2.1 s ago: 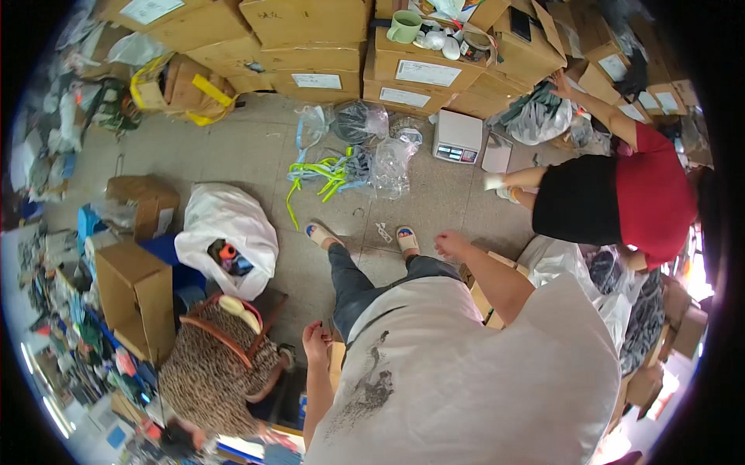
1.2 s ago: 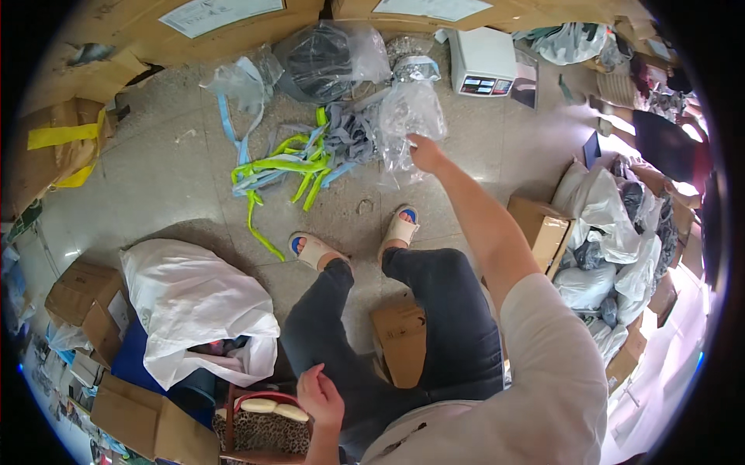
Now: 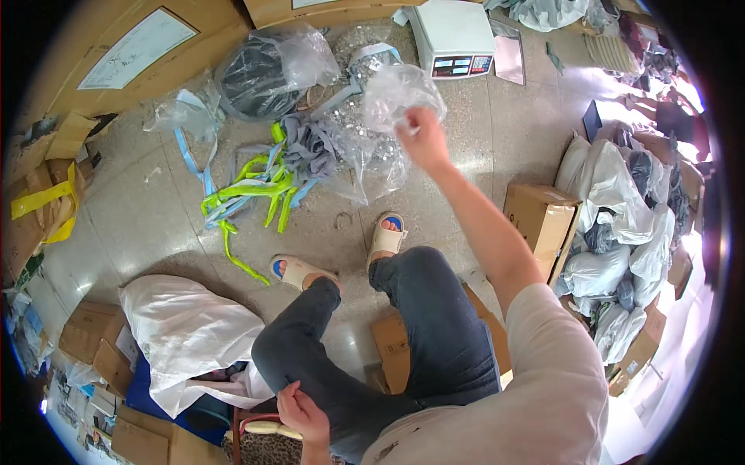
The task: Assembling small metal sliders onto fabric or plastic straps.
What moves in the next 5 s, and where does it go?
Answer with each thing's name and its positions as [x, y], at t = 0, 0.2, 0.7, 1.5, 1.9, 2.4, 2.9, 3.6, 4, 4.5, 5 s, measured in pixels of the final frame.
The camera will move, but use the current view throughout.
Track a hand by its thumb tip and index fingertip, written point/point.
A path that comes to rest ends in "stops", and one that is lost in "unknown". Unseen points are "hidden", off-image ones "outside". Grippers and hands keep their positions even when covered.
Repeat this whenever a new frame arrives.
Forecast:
handful of small metal sliders: hidden hidden hidden hidden hidden [353, 125] [380, 140] [380, 164] [385, 170] [384, 183] [388, 183]
left hand: [296, 392]/[297, 385] [305, 398]/[306, 390] [301, 396]/[303, 388] [279, 386]/[282, 379] [270, 377]/[272, 371] [267, 370]/[269, 364] [284, 389]/[286, 383] [318, 405]/[320, 399] [331, 409]/[332, 402] [341, 411]/[342, 403] [338, 413]/[341, 406]
right hand: [400, 128]/[408, 115] [388, 162]/[397, 151] [375, 166]/[373, 152] [371, 128]/[380, 122] [342, 133]/[362, 115] [339, 117]/[353, 106] [380, 118]/[373, 118] [375, 138]/[372, 149] [375, 144]/[372, 153] [368, 163]/[368, 177] [376, 163]/[377, 177]

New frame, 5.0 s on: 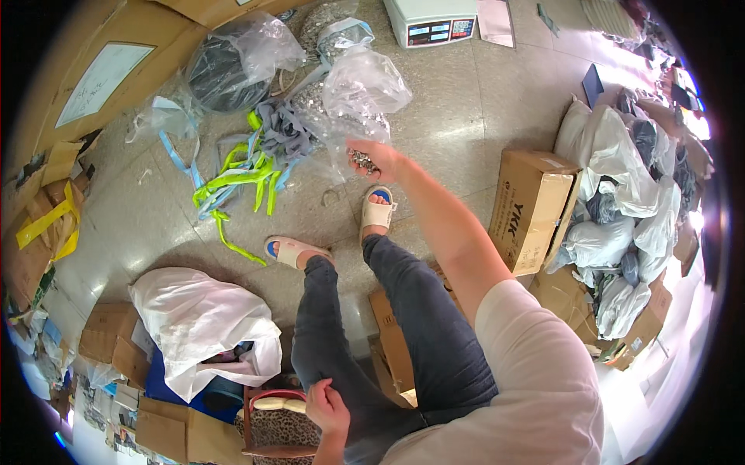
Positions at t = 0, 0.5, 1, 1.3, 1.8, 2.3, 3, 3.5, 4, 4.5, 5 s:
handful of small metal sliders: [363, 160] [392, 207] [484, 384] outside hidden hidden hidden hidden [64, 411] [84, 421] [104, 437]
left hand: [327, 389]/[330, 382] [323, 380]/[324, 373] [359, 404]/[358, 384] outside unknown
right hand: [349, 141]/[352, 155] [379, 178]/[377, 198] [495, 374]/[476, 392] outside unknown

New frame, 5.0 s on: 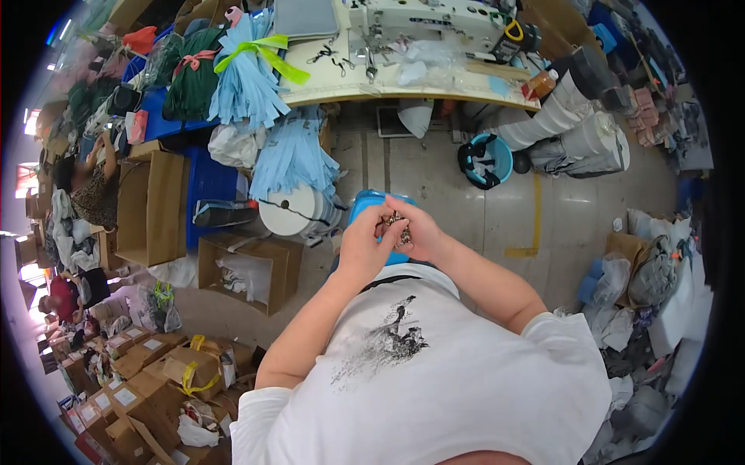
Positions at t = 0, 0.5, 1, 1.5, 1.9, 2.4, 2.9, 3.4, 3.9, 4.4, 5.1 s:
handful of small metal sliders: [397, 229] [354, 149] [387, 85] [324, 79] [300, 67] [295, 68] [310, 73] stops
dark cord zipper pull: hidden hidden hidden hidden hidden hidden hidden [334, 91] [395, 116] [391, 107] [373, 107]
left hand: [402, 225]/[392, 214] [336, 143]/[343, 136] [347, 100]/[351, 97] [301, 74]/[300, 72] [287, 66]/[288, 61] [283, 66]/[283, 61] [316, 81]/[313, 74] [318, 82]/[332, 81] [395, 126]/[398, 115] [391, 113]/[390, 100] [369, 106]/[374, 101]
right hand: [391, 197]/[385, 220] [346, 125]/[343, 140] [373, 67]/[377, 77] [318, 63]/[318, 73] [296, 63]/[299, 64] [297, 68]/[298, 64] [301, 45]/[304, 45] [375, 77]/[369, 80] [398, 113]/[386, 117] [391, 103]/[382, 105] [408, 103]/[397, 109]

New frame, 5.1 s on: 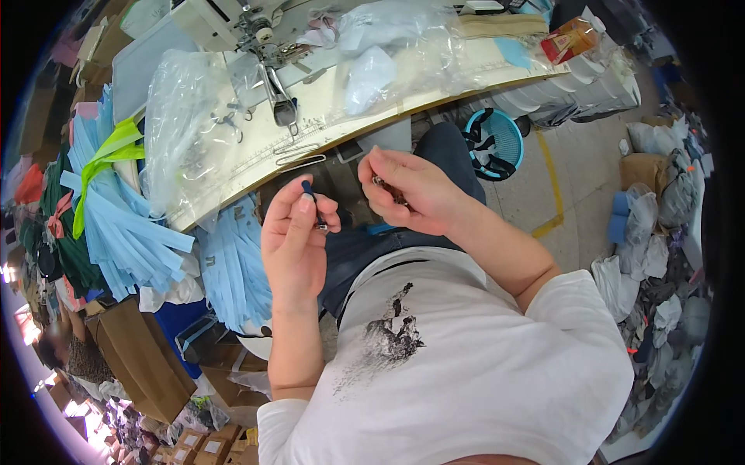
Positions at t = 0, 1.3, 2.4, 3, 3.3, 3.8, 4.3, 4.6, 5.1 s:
dark cord zipper pull: [312, 199] [324, 104] hidden hidden hidden [389, 46] [266, 140] [160, 244] [247, 213]
clear bag with pale blue pieces: [396, 56] [396, 56] [436, 37] [420, 17] [420, 18] [446, 35] [435, 45] stops
left hand: [302, 203]/[307, 181] [360, 118]/[334, 120] [390, 80]/[382, 49] [381, 36]/[374, 25] [376, 40]/[369, 30] [408, 66]/[391, 41] [313, 138]/[288, 121] [184, 226]/[183, 239] [251, 223]/[266, 198]
right hand: [380, 155]/[363, 179] [474, 75]/[477, 105] [509, 41]/[511, 77] [501, 57]/[479, 69] [439, 66]/[442, 66] [452, 81]/[453, 77] [331, 75]/[336, 66] [301, 92]/[309, 88] [339, 149]/[322, 168]

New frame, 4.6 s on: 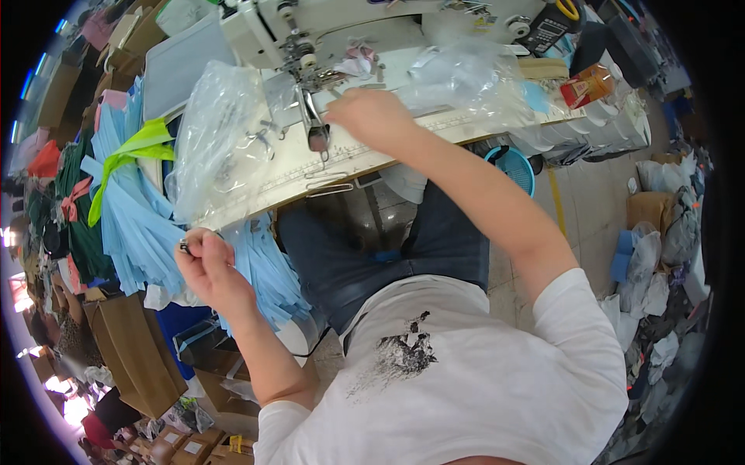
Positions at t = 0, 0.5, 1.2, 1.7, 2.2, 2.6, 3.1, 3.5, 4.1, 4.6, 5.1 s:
dark cord zipper pull: [184, 246] [277, 232] [374, 251] [404, 243] [457, 240] [438, 243] [425, 242] [419, 244] [422, 239] [425, 231] [417, 224]
left hand: [211, 233]/[208, 245] [279, 240]/[296, 218] [369, 257]/[380, 259] [385, 245]/[394, 254] [436, 245]/[437, 236] [422, 249]/[423, 237] [410, 248]/[412, 238] [406, 252]/[408, 241] [410, 249]/[410, 241] [410, 244]/[408, 237] [398, 239]/[395, 231]
right hand: [334, 118]/[341, 114] [370, 180]/[352, 196] [382, 247]/[362, 240] [406, 250]/[391, 241] [457, 238]/[441, 229] [444, 238]/[425, 229] [437, 233]/[409, 230] [431, 229]/[405, 231] [435, 229]/[409, 228] [442, 208]/[420, 215] [426, 199]/[407, 211]

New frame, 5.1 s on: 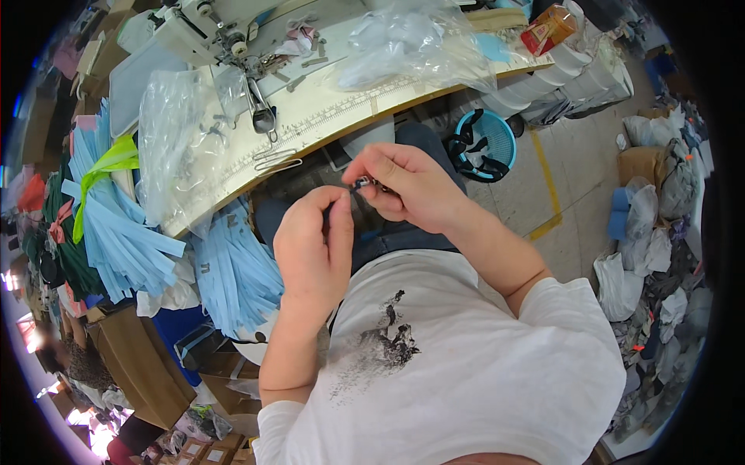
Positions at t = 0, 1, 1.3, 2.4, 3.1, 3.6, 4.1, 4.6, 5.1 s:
dark cord zipper pull: [355, 186] [338, 168] [351, 168] [328, 115] [330, 67] [330, 67] [343, 107] [330, 83] hidden
large clear plastic bag: [182, 149] [174, 146] [143, 140] [308, 102] [313, 56] [321, 72] [362, 147] [346, 67] [343, 52]
left hand: [346, 207]/[341, 200] [166, 128]/[137, 112] [122, 112]/[103, 102] [367, 162]/[389, 148] [355, 122]/[365, 80] [342, 160]/[336, 121] [216, 203]/[196, 191] [283, 91]/[271, 53] [289, 65]/[261, 44]
right hand: [367, 159]/[350, 176] [378, 152]/[359, 157] [385, 152]/[367, 157] [331, 99]/[338, 102] outside/[353, 16] [413, 203]/[405, 213] [339, 151]/[332, 156] [302, 48]/[297, 58] [327, 64]/[314, 53]

